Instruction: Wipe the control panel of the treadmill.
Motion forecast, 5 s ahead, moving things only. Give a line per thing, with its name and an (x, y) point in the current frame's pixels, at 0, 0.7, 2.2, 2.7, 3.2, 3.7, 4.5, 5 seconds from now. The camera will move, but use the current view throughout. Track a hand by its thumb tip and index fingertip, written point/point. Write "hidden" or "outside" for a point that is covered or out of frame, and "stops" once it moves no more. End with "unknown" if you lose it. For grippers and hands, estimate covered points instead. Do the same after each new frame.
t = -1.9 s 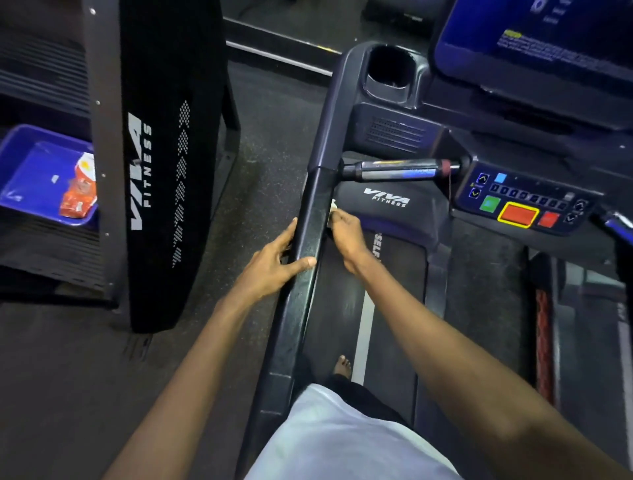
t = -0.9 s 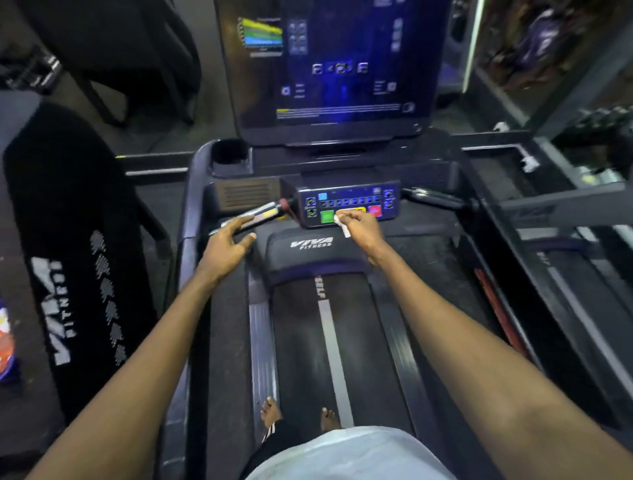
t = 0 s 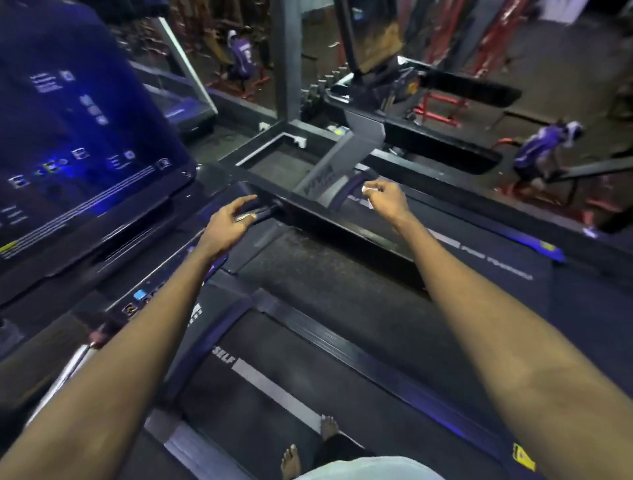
small white cleaning wipe: (368, 193) (417, 251) (431, 260) (445, 264) (424, 278) (423, 282) (434, 265) (419, 252)
left hand: (256, 217)/(257, 199) (357, 230)/(364, 218) (380, 239)/(385, 235) (403, 254)/(413, 246) (405, 255)/(414, 247) (403, 255)/(412, 246) (405, 252)/(408, 246) (390, 242)/(398, 242)
right hand: (364, 192)/(360, 190) (421, 264)/(415, 250) (417, 271)/(435, 259) (426, 271)/(445, 264) (401, 275)/(437, 286) (415, 283)/(435, 288) (433, 276)/(440, 256) (421, 257)/(423, 254)

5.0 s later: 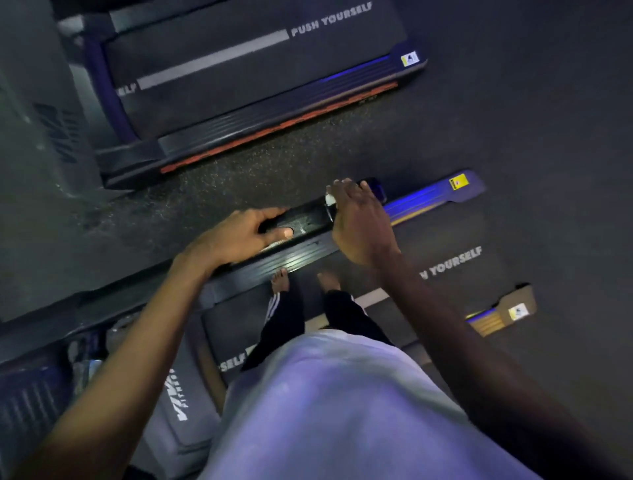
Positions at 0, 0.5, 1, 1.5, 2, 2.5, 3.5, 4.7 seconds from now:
small white cleaning wipe: (330, 199) (333, 186) (329, 184) (304, 193) (296, 204) (331, 202) (311, 246) (276, 255)
left hand: (290, 230)/(290, 205) (283, 227)/(282, 207) (280, 228)/(281, 217) (254, 237)/(258, 224) (245, 246)/(246, 223) (246, 248)/(239, 226) (251, 251)/(246, 225) (198, 283)/(187, 249)
right hand: (344, 213)/(332, 191) (341, 184)/(345, 183) (332, 181)/(343, 182) (297, 194)/(311, 204) (299, 203)/(301, 196) (333, 234)/(328, 200) (314, 249)/(318, 242) (282, 260)/(287, 255)

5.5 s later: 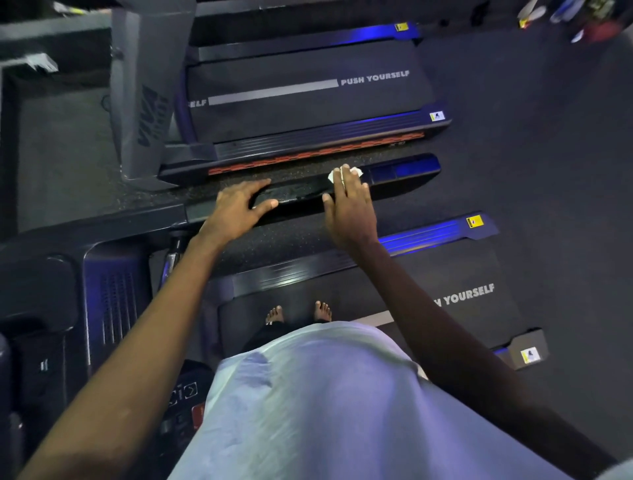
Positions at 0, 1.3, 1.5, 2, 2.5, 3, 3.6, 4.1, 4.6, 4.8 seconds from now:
small white cleaning wipe: (342, 175) (301, 184) (309, 181) (280, 183) (303, 177) (272, 181) (263, 183) (251, 191) (256, 189) (240, 195)
left hand: (275, 203)/(267, 183) (246, 206)/(235, 189) (238, 206)/(230, 186) (247, 203)/(240, 188) (244, 199)/(237, 190) (242, 199)/(236, 189) (236, 202)/(228, 189) (226, 210)/(214, 192) (209, 230)/(190, 211) (193, 253)/(167, 240)
right hand: (323, 200)/(334, 176) (287, 227)/(292, 190) (298, 217)/(304, 185) (283, 204)/(285, 180) (309, 171)/(306, 178) (282, 174)/(278, 184) (271, 179)/(264, 183) (269, 199)/(250, 184) (273, 195)/(254, 183) (261, 204)/(236, 193)

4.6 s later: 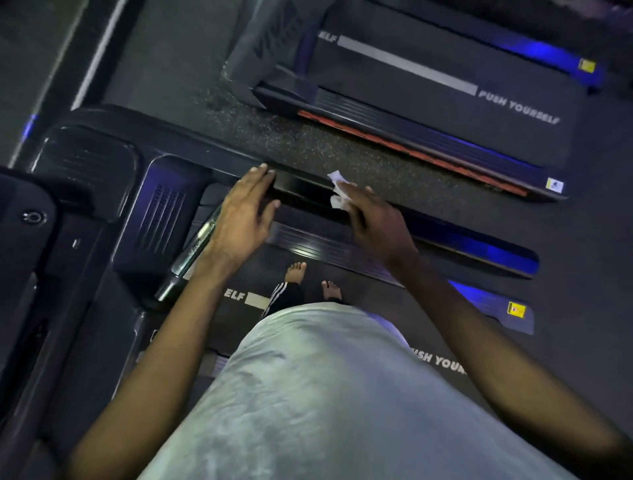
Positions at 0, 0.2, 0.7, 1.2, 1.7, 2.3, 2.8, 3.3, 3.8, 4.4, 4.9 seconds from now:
small white cleaning wipe: (338, 190) (320, 187) (287, 180) (281, 181) (312, 187) (322, 176) (302, 172) (270, 181) (263, 189) (278, 208) (324, 221)
left hand: (272, 203)/(265, 174) (246, 214)/(230, 188) (236, 216)/(227, 195) (237, 215)/(228, 193) (278, 193)/(231, 200) (276, 188)/(235, 198) (269, 193)/(235, 195) (236, 217)/(213, 198) (229, 231)/(202, 211) (238, 242)/(203, 216) (247, 244)/(212, 217)
right hand: (351, 206)/(341, 183) (335, 207)/(317, 183) (311, 205)/(286, 185) (322, 208)/(289, 188) (326, 187)/(306, 168) (331, 181)/(337, 193) (317, 174)/(295, 166) (310, 193)/(276, 190) (297, 199)/(269, 194) (307, 213)/(286, 208) (364, 233)/(336, 222)

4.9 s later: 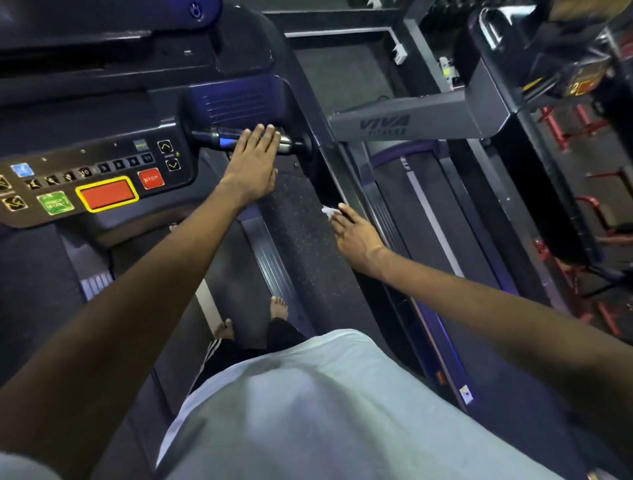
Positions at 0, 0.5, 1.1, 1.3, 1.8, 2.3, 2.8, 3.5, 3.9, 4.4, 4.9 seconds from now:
small white cleaning wipe: (330, 213) (342, 232) (354, 223) (353, 217) (353, 214) (357, 245) (368, 263) (368, 282) (368, 283) (376, 314) (365, 289)
left hand: (274, 170)/(275, 133) (299, 189)/(299, 162) (309, 217)/(334, 183) (308, 216)/(336, 183) (309, 216)/(336, 185) (311, 213)/(337, 183) (313, 204)/(335, 185) (313, 208)/(342, 194) (320, 233)/(354, 223) stops
right hand: (347, 244)/(336, 223) (355, 265)/(344, 240) (353, 258)/(356, 225) (350, 259)/(357, 226) (342, 252)/(354, 220) (361, 245)/(361, 228) (370, 267)/(372, 254) (376, 294)/(374, 294) (370, 296)/(373, 296) (376, 317)/(383, 323) (366, 307)/(372, 304)

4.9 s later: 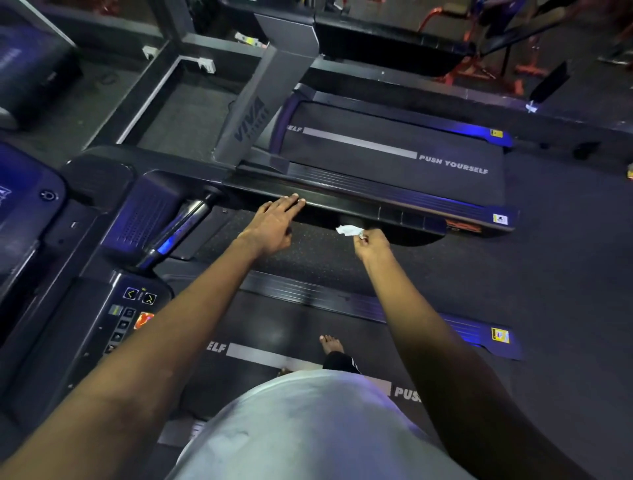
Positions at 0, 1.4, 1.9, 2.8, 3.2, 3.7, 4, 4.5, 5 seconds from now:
small white cleaning wipe: (350, 231) (189, 208) (181, 211) (167, 210) (198, 186) (189, 202) (163, 221) (141, 254) (192, 236)
left hand: (287, 232)/(300, 198) (158, 249)/(144, 240) (151, 254)/(136, 257) (147, 266)/(129, 261) (149, 265)/(135, 264) (135, 262)/(123, 258) (140, 270)/(110, 256) (123, 274)/(107, 256) (131, 271)/(118, 258)
right hand: (364, 240)/(364, 234) (202, 206)/(192, 200) (191, 210)/(179, 208) (200, 226)/(177, 210) (219, 218)/(200, 189) (201, 205)/(190, 205) (184, 225)/(160, 225) (155, 259)/(147, 262) (197, 241)/(191, 233)

